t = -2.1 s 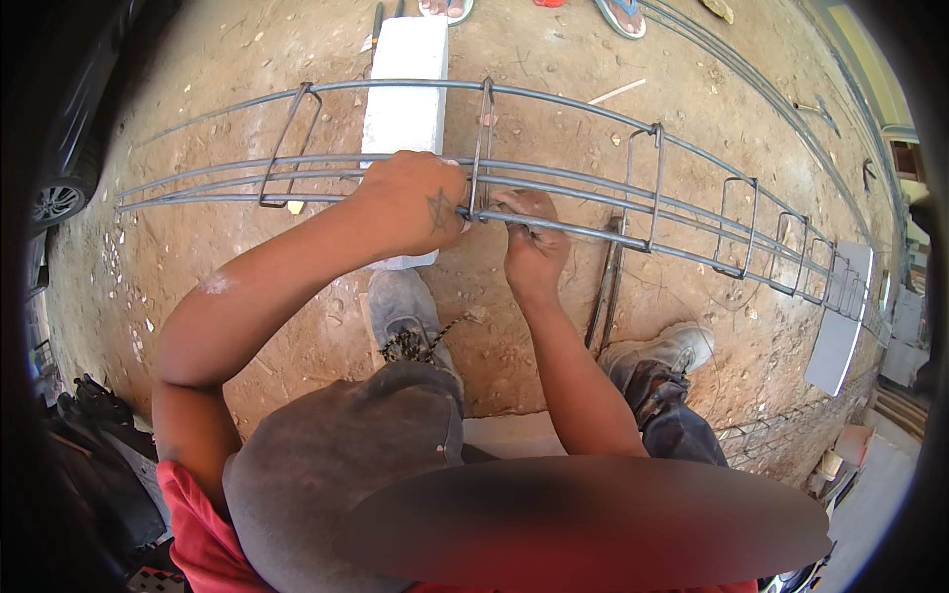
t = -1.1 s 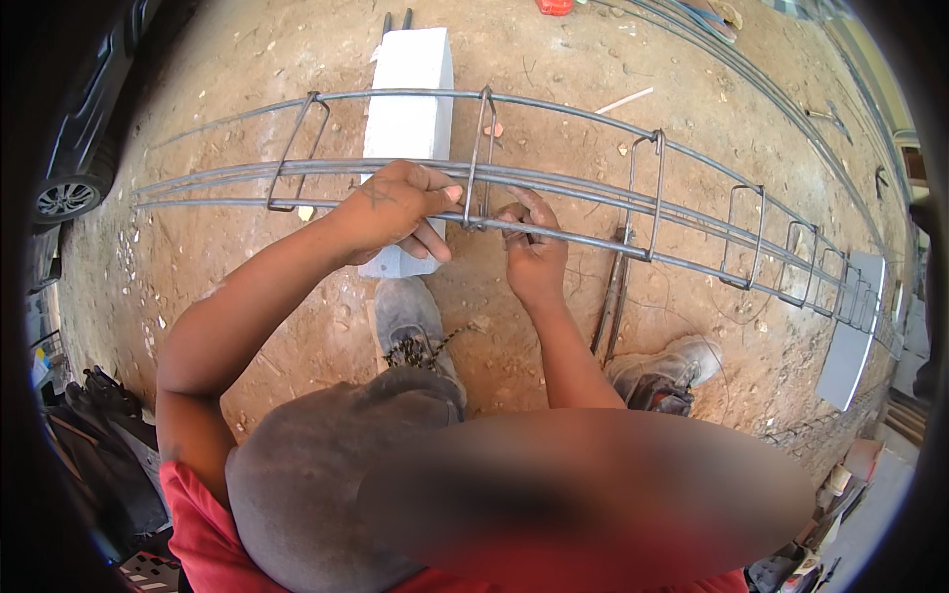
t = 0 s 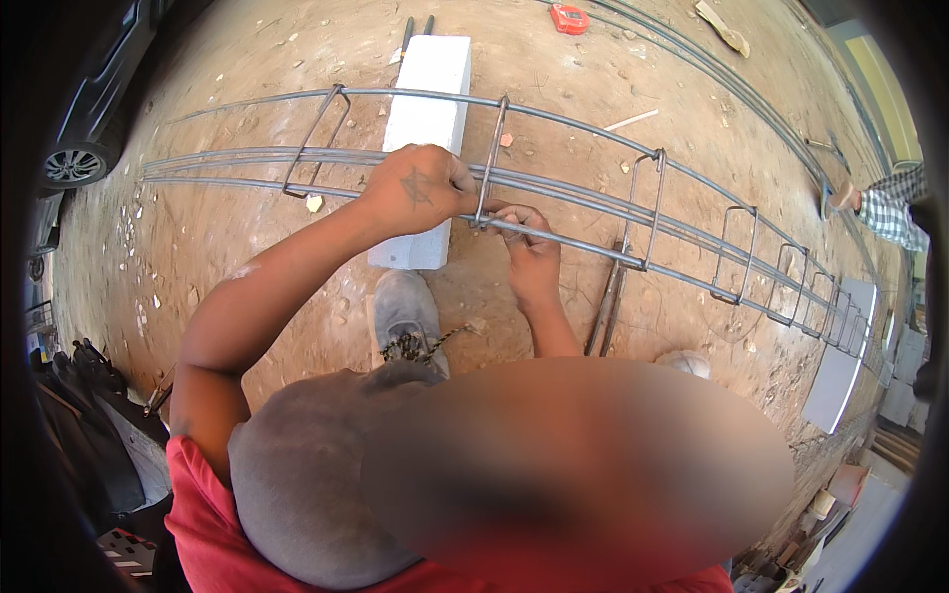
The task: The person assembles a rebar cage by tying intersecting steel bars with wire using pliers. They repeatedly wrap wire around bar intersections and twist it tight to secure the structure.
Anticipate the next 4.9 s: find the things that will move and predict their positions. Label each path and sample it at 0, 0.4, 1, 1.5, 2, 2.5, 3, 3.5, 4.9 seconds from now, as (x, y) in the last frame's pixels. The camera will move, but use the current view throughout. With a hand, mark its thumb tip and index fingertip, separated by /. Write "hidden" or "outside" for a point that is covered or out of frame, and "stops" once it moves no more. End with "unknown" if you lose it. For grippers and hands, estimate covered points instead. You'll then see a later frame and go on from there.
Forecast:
thin tie wire: (485, 216) (478, 220) (485, 228) (477, 223) (482, 240) (468, 246) (446, 279) (468, 304) (537, 298)
left hand: (474, 202)/(459, 203) (469, 216)/(456, 211) (461, 244)/(454, 205) (464, 243)/(457, 211) (472, 232)/(466, 209) (467, 233)/(471, 228) (470, 247)/(475, 229) (472, 257)/(476, 226) (493, 230)/(494, 214)
right hand: (499, 218)/(494, 217) (502, 223)/(497, 225) (502, 216)/(500, 214) (495, 203)/(495, 210) (492, 247)/(494, 243) (493, 269)/(496, 251) (463, 291)/(471, 261) (484, 243)/(489, 225) (449, 278)/(466, 235)

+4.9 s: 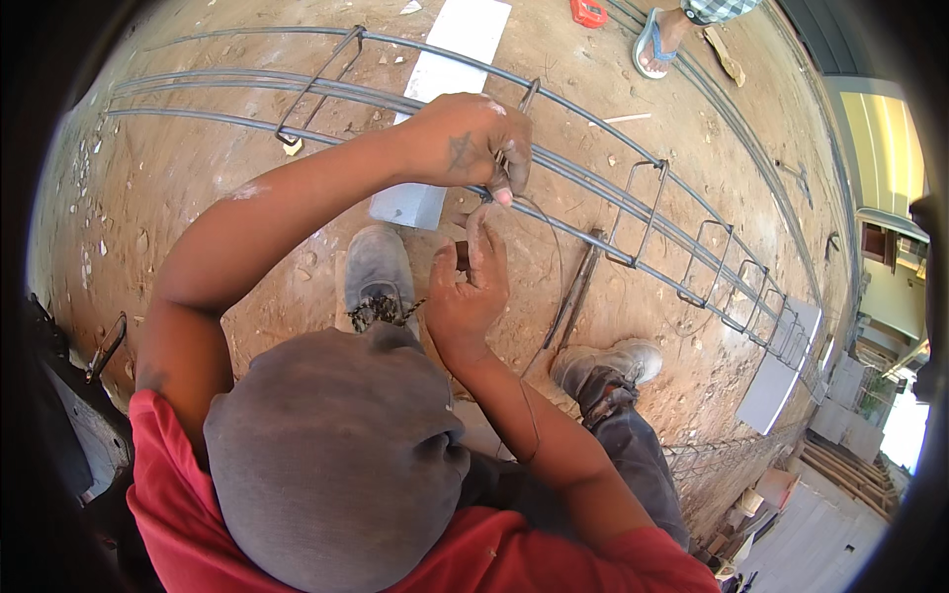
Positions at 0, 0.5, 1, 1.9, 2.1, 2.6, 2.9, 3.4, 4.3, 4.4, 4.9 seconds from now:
long-handled steel pliers: (575, 292) (576, 286) (590, 290) (631, 390) (659, 408) (605, 340) (613, 333) (615, 326) (620, 332) (629, 327) (682, 206)
left hand: (505, 201)/(508, 185) (462, 175)/(449, 138) (482, 214)/(481, 178) (483, 318)/(477, 293) (490, 335)/(496, 318) (566, 367)/(611, 368) (570, 353)/(611, 347) (578, 345)/(608, 343) (590, 290)/(599, 272) (593, 283)/(602, 271) (612, 190)/(618, 153)
right hand: (448, 242)/(475, 200) (558, 312)/(577, 300) (568, 323)/(583, 320) (607, 452)/(615, 433) (628, 485)/(639, 457) (608, 422)/(585, 334) (591, 420)/(576, 318) (592, 421)/(579, 316) (566, 380)/(570, 338) (578, 380)/(591, 333) (774, 186)/(729, 142)

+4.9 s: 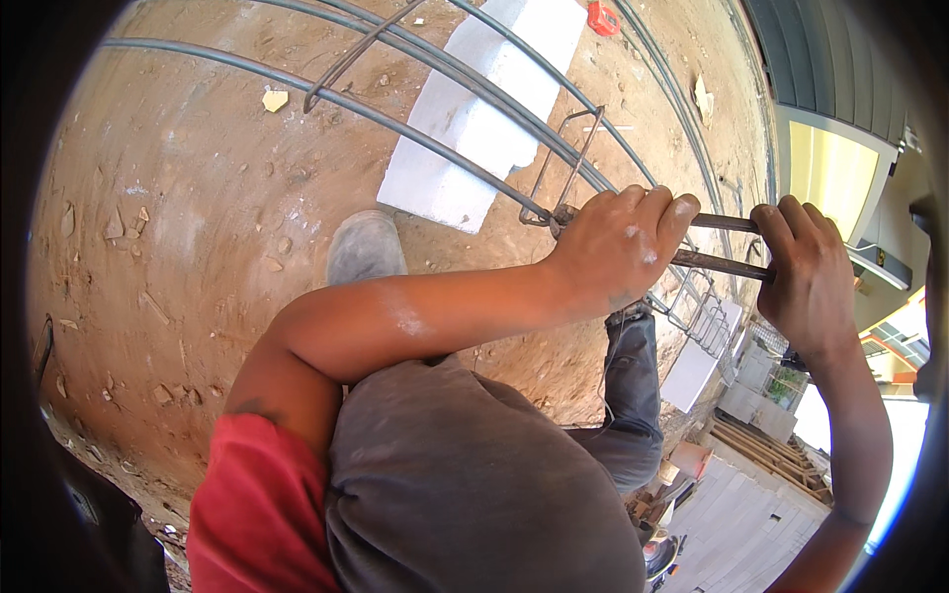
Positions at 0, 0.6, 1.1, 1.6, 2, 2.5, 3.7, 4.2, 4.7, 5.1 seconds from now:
long-handled steel pliers: (690, 240) (686, 231) (694, 226) (598, 330) (541, 305) (539, 321) (568, 328) (566, 338) (573, 331) (565, 316)
left hand: (665, 232)/(679, 204) (649, 261)/(684, 181) (644, 295)/(680, 205) (609, 333)/(620, 332) (543, 328)/(552, 330) (542, 342)/(548, 335) (554, 340)/(551, 339) (572, 357)/(608, 365) (573, 350)/(572, 343) (561, 341)/(560, 329)
right hand: (783, 260)/(768, 227) (797, 245)/(777, 212) (792, 243)/(774, 237) (610, 429)/(598, 418) (521, 374)/(513, 363) (528, 407)/(515, 401) (571, 425)/(574, 362) (545, 431)/(591, 373) (589, 414)/(604, 371) (581, 378)/(579, 356)

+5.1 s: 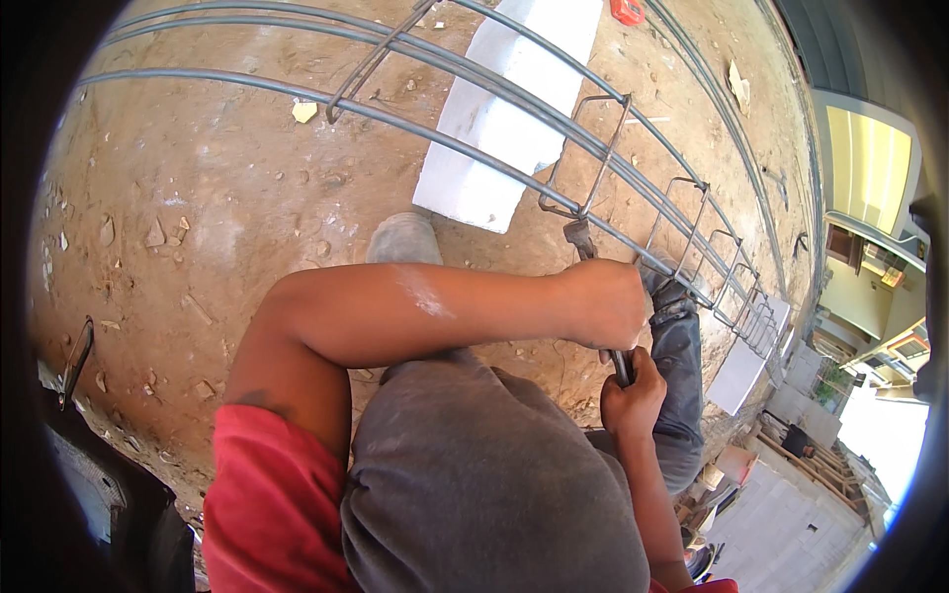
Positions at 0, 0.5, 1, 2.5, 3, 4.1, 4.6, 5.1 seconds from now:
long-handled steel pliers: (605, 314) (574, 311) (591, 324) (600, 323) (600, 324) (604, 316) (593, 335) (590, 334)
left hand: (600, 340)/(599, 328) (569, 351)/(590, 351) (592, 345)/(590, 336) (607, 338)/(615, 330) (608, 344)/(619, 335) (603, 355)/(621, 352) (611, 352)/(612, 349) (583, 343)/(588, 338)
right hand: (621, 378)/(619, 356) (546, 394)/(545, 384) (577, 402)/(599, 362) (592, 408)/(616, 357) (594, 408)/(618, 357) (605, 399)/(612, 375) (589, 431)/(575, 408) (605, 390)/(571, 410)

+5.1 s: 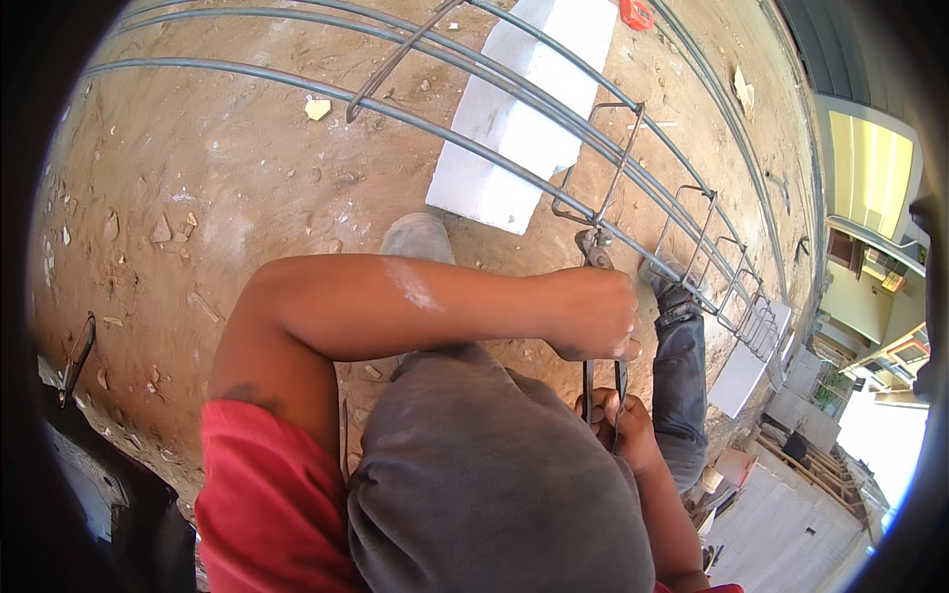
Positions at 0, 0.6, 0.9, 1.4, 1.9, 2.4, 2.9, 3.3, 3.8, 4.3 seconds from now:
long-handled steel pliers: (601, 335) (613, 332) (599, 312) (596, 325) (571, 338) (573, 344) (583, 344) stops
thin tie wire: hidden hidden hidden hidden hidden (574, 367) (575, 366) (638, 318) (568, 318) (605, 305)
left hand: (594, 344)/(598, 339) (610, 338)/(599, 337) (599, 342)/(606, 338) (581, 356)/(582, 354) (557, 372)/(587, 350) (532, 348)/(533, 333) (496, 342)/(494, 324) (560, 332)/(532, 339) (531, 204)/(542, 232) (583, 210)/(578, 235)
right hand: (615, 390)/(581, 410) (606, 387)/(619, 367) (568, 373)/(580, 381) (578, 419)/(561, 419) (567, 420)/(570, 423) (590, 384)/(607, 339) (629, 378)/(643, 369) (686, 398)/(686, 404) (624, 411)/(612, 405) (629, 358)/(623, 381)

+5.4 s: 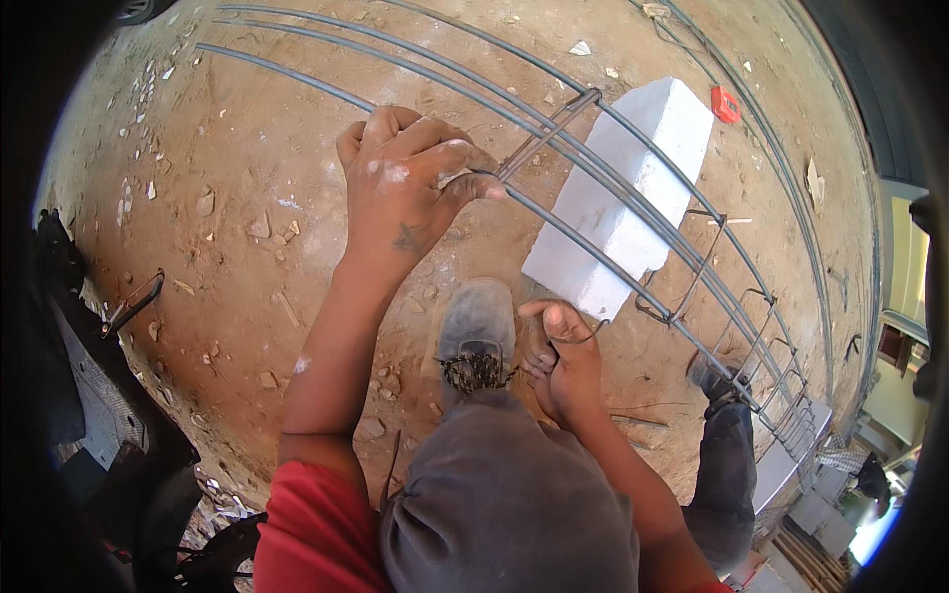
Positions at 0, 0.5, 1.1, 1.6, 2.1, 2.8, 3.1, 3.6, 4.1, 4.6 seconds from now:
thin tie wire: (590, 335) (520, 268) (529, 231) (521, 209) (512, 212) (518, 209) (486, 221) (495, 216) (507, 218) (516, 206)
left hand: (487, 190)/(479, 159) (513, 217)/(482, 167) (520, 212)/(518, 151) (508, 206)/(510, 185) (519, 205)/(499, 193) (503, 221)/(497, 196) (469, 215)/(479, 191) (465, 226)/(481, 174) (480, 241)/(494, 183) (479, 215)/(501, 161)
right hand: (545, 312)/(524, 315) (527, 296)/(511, 311) (530, 250)/(514, 251) (509, 223)/(524, 213) (485, 207)/(534, 180) (491, 213)/(533, 185) (489, 217)/(525, 187) (488, 215)/(525, 184) (502, 217)/(517, 193) (512, 218)/(518, 199)

